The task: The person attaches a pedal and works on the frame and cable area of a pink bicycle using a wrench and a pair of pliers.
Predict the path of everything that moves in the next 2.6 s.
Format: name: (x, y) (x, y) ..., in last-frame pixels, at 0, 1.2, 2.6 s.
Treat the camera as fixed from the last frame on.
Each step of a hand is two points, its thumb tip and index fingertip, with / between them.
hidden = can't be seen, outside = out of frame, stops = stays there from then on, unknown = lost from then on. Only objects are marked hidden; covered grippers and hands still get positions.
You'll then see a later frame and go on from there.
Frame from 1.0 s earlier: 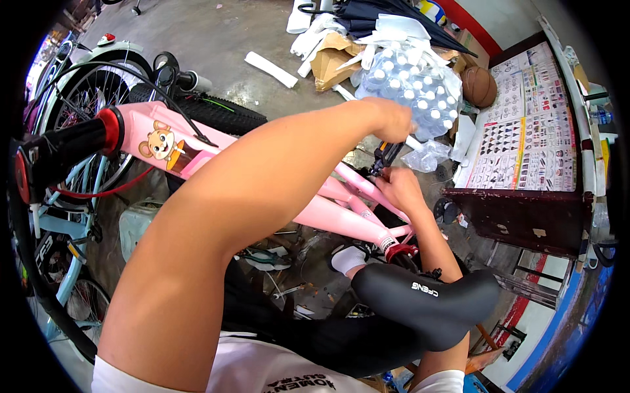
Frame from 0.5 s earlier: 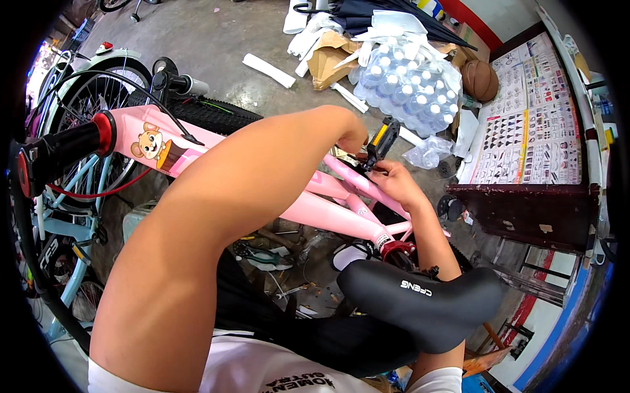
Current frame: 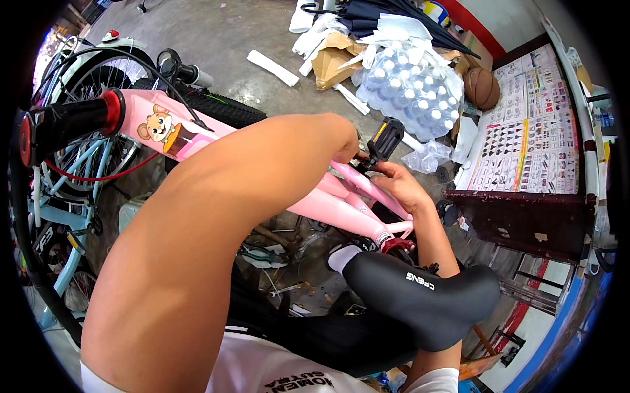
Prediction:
left hand: (333, 156)/(346, 157) (424, 198)/(412, 187) (347, 161)/(353, 165)
right hand: (373, 180)/(366, 174) (401, 187)/(403, 174) (379, 171)/(377, 168)

